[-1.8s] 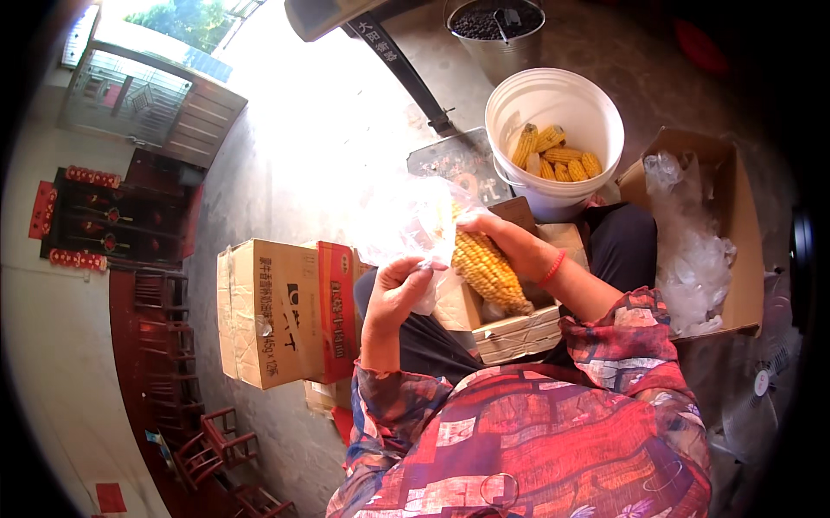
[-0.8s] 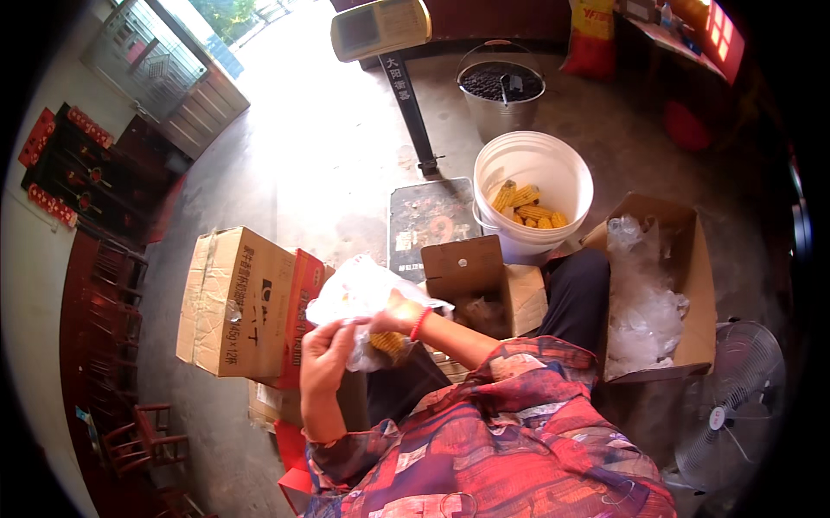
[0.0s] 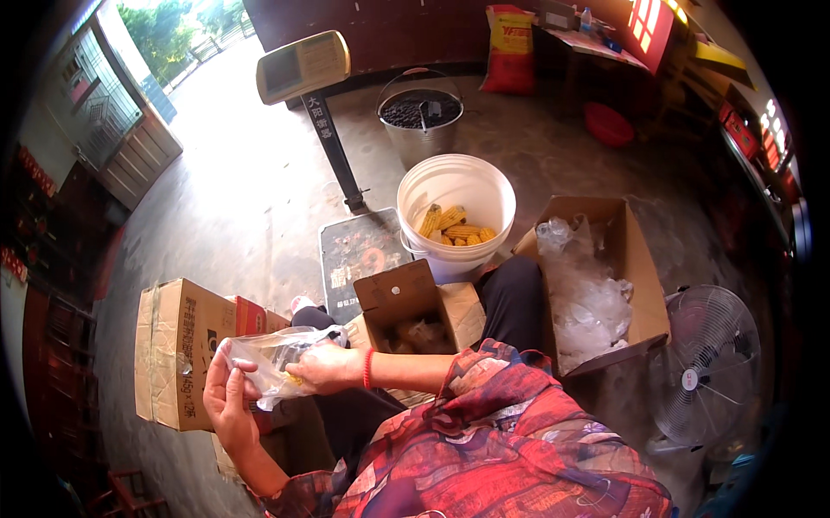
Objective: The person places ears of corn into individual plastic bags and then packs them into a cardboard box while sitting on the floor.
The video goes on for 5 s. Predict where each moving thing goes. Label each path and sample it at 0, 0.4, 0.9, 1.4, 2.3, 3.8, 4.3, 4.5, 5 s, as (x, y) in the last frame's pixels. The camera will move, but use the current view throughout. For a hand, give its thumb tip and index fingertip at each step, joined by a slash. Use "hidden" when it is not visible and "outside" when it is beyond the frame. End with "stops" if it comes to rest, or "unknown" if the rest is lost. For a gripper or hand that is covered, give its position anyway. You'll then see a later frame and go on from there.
yellow ear of corn: (293, 368) (293, 365) (358, 354) (341, 345) (377, 363) hidden (396, 388) hidden hidden
clear plastic bag: (275, 360) (262, 353) (332, 340) (352, 335) (381, 349) (384, 370) (395, 373) (396, 368) (400, 364)
left hand: (234, 370)/(225, 343) (217, 356)/(198, 322) (269, 311)/(269, 278) (277, 298)/(281, 281) (354, 321)/(361, 307) (400, 334)/(401, 325) (388, 328)/(383, 327) (390, 333)/(389, 331) (399, 335)/(396, 329)
right hand: (304, 389)/(300, 372) (324, 383)/(324, 370) (408, 375)/(416, 364) (453, 318)/(449, 323) (411, 295)/(402, 293) (411, 321)/(394, 310) (400, 308)/(399, 313) (400, 310)/(402, 311) (409, 323)/(404, 315)

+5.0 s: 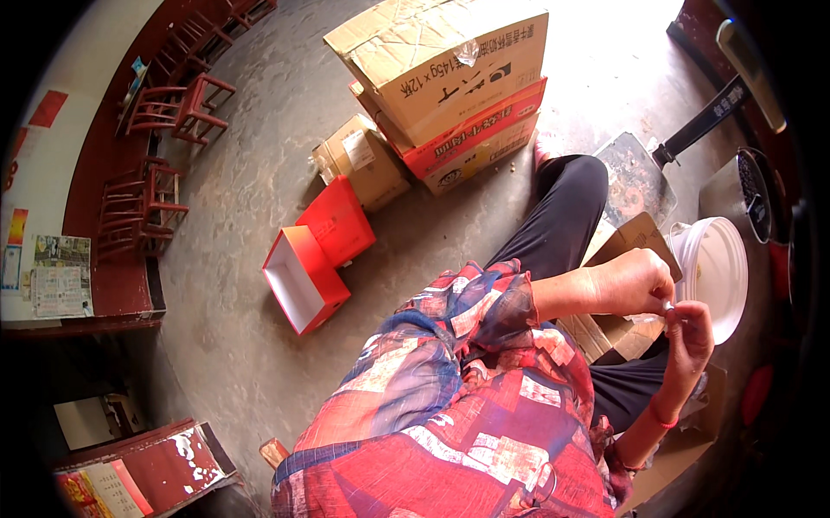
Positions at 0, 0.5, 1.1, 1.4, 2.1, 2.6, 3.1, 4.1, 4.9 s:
yellow ear of corn: hidden hidden (607, 306) (622, 300) (624, 273) (634, 239) (614, 157) (606, 200) (640, 211)
clear plastic bag: (629, 320) (624, 318) (628, 306) (647, 312) (657, 285) (653, 236) (620, 166) (609, 192) (638, 209)
left hand: (662, 312)/(666, 306) (675, 310)/(671, 303) (687, 294)/(689, 280) (652, 248)/(631, 249) (627, 263)/(642, 269) (627, 227)/(634, 226) (608, 154)/(599, 149) (592, 202)/(574, 182) (611, 146)/(603, 127)
right hand: (671, 315)/(678, 308) (663, 311)/(660, 308) (672, 306)/(672, 295) (697, 322)/(696, 315) (694, 315)/(695, 311) (654, 300)/(657, 284) (630, 317)/(632, 315) (624, 320)/(631, 319) (641, 315)/(640, 313)

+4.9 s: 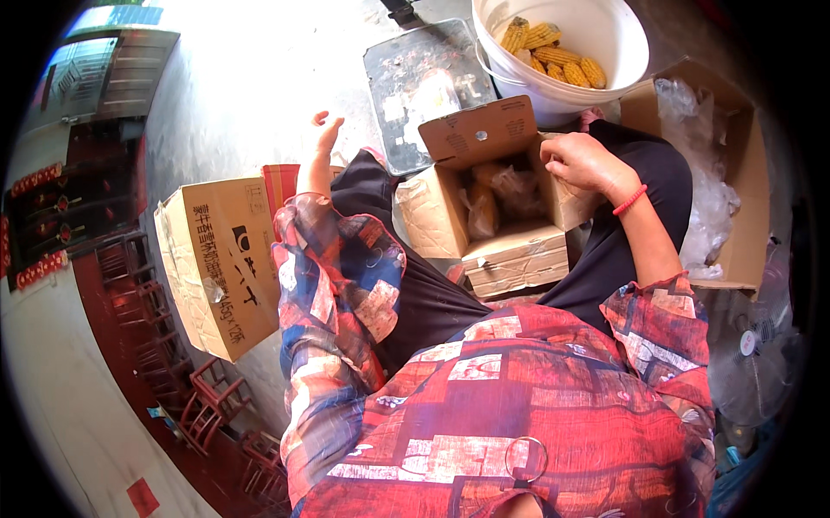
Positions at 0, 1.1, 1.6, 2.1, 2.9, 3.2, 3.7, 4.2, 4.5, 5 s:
yellow ear of corn: (438, 98) (438, 98) (439, 99) (434, 104) (409, 99) (373, 91) (493, 207) hidden hidden hidden
clear plastic bag: (434, 97) (434, 97) (440, 101) (437, 106) (415, 103) (377, 98) (488, 219) hidden hidden hidden
left hand: (347, 115)/(330, 110) (389, 103)/(372, 105) (451, 124)/(419, 122) (450, 123)/(426, 123) (412, 115)/(406, 117) (361, 95)/(365, 93) (471, 219)/(466, 189) (511, 224)/(501, 223) (510, 234)/(505, 231) (506, 231)/(511, 225)
right hand: (552, 166)/(550, 163) (544, 169)/(545, 165) (539, 179)/(539, 172) (535, 183)/(538, 175) (541, 174)/(542, 168) (542, 155)/(540, 152) (548, 138)/(546, 135) (546, 141)/(543, 139) (546, 145)/(542, 142) (551, 149)/(546, 145)

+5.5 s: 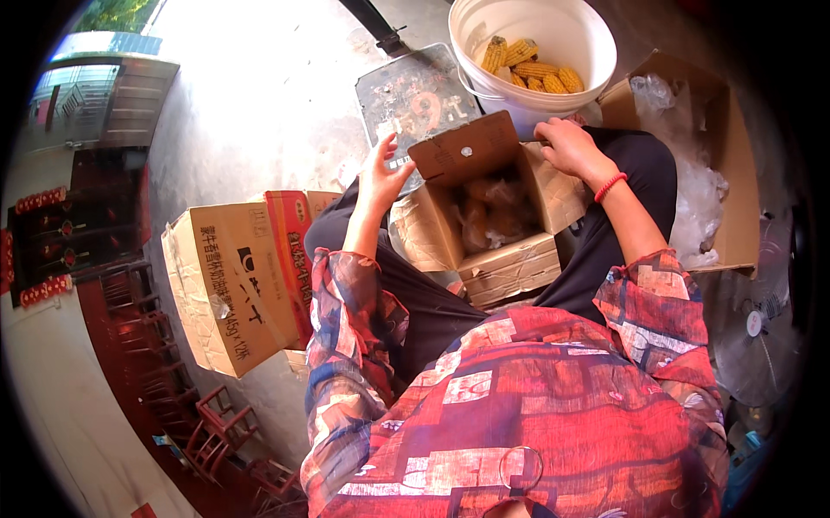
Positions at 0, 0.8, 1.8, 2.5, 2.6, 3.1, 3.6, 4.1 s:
clear plastic bag: hidden hidden (715, 210) (692, 218) (693, 214) (729, 191) (503, 103) (431, 124)
left hand: (415, 166)/(398, 137) (432, 171)/(430, 160) (429, 171)/(431, 158) (428, 170)/(429, 161) (428, 170)/(429, 160) (430, 164)/(431, 155) (464, 153)/(424, 99) (394, 136)/(403, 124)
right hand: (547, 150)/(541, 140) (554, 162)/(548, 146) (564, 132)/(560, 118) (681, 238)/(682, 232) (689, 230)/(693, 228) (740, 193)/(736, 184) (526, 102)/(515, 102) (521, 81)/(507, 66)

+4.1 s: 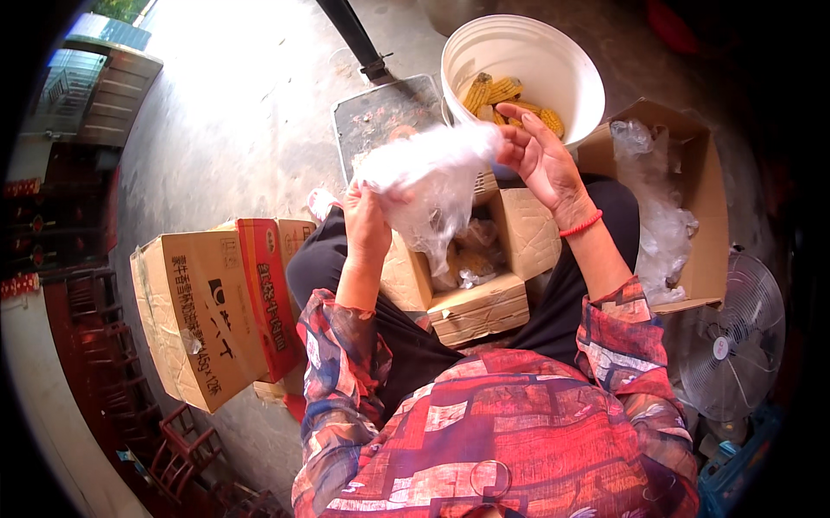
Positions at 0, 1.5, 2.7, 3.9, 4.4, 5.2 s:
clear plastic bag: (428, 181) (420, 163) (417, 160) (374, 126) (369, 133) (343, 132)
yellow ear of corn: hidden hidden hidden (496, 84) (491, 96) (500, 61)
left hand: (379, 177)/(388, 164) (332, 158)/(317, 154) (362, 172)/(357, 162) (331, 159)/(344, 161) (342, 166)/(352, 169) (342, 155)/(350, 155)
right hand: (513, 132)/(499, 113) (485, 136)/(482, 142) (469, 150)/(469, 147) (508, 81)/(504, 83) (488, 91)/(501, 77) (513, 58)/(521, 57)

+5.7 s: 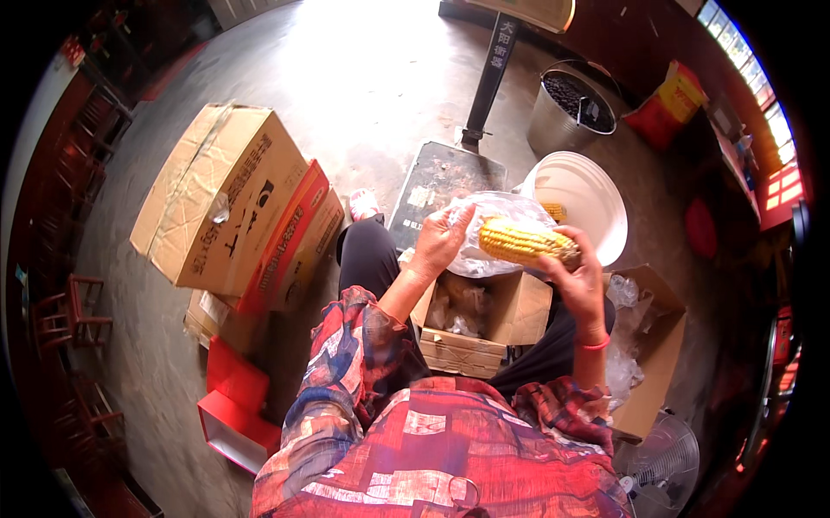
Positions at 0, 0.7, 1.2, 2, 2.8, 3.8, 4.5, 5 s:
clear plastic bag: (495, 228) (463, 297) (450, 340) (452, 344) (472, 349) (484, 368) (490, 355) (471, 363)
yellow ear of corn: (525, 242) (460, 314) (461, 361) (462, 369) (473, 340) hidden hidden (452, 371)
left hand: (470, 212)/(474, 216) (453, 263)/(473, 273) (430, 298)/(412, 307) (425, 283)/(413, 303) (447, 318)/(455, 319) (497, 388)/(516, 357) (501, 355)/(495, 365) (487, 344)/(492, 343)
right hand: (545, 256)/(555, 230) (451, 333)/(465, 301) (457, 377)/(480, 358) (476, 404)/(476, 391) (541, 343)/(542, 339) (508, 385)/(512, 384) (510, 362)/(511, 358) (512, 367)/(513, 360)

